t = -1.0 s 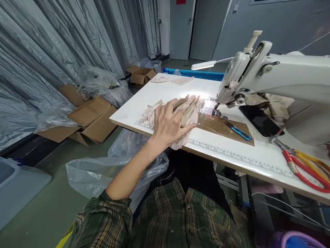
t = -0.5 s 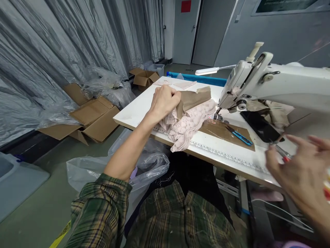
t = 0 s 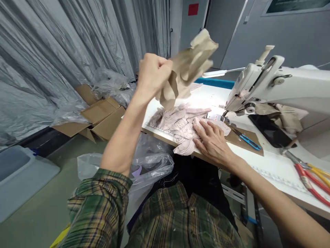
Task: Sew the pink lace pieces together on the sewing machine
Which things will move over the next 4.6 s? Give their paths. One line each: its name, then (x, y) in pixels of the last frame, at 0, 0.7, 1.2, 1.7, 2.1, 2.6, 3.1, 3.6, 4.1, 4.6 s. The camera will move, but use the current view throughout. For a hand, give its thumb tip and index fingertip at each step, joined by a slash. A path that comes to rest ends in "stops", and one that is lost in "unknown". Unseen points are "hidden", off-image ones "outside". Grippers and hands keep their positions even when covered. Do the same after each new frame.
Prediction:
beige fabric pieces: (185, 69) (131, 171) hidden hidden hidden hidden hidden hidden hidden hidden
pink lace bra panel: (197, 134) (194, 139) (199, 133) (198, 120) (198, 118) (199, 115) (200, 112) (207, 134) (209, 134) (218, 136)
pile of pink lace pieces: (173, 118) (173, 118) (173, 118) (176, 103) (181, 95) stops
left hand: (168, 66)/(169, 81) (119, 169)/(125, 165) (154, 150)/(159, 142) (187, 123)/(189, 117) (181, 114)/(186, 110) (185, 117)/(191, 114) (189, 109)/(191, 108) (199, 122)/(200, 122) (203, 121)/(204, 121) (222, 127)/(227, 130)
right hand: (195, 140)/(194, 128) (196, 145)/(192, 129) (217, 132)/(211, 118) (210, 128)/(205, 120) (217, 121)/(218, 118) (202, 132)/(206, 118) (215, 125)/(210, 117) (226, 125)/(222, 124) (230, 123)/(228, 120) (231, 129)/(228, 126)

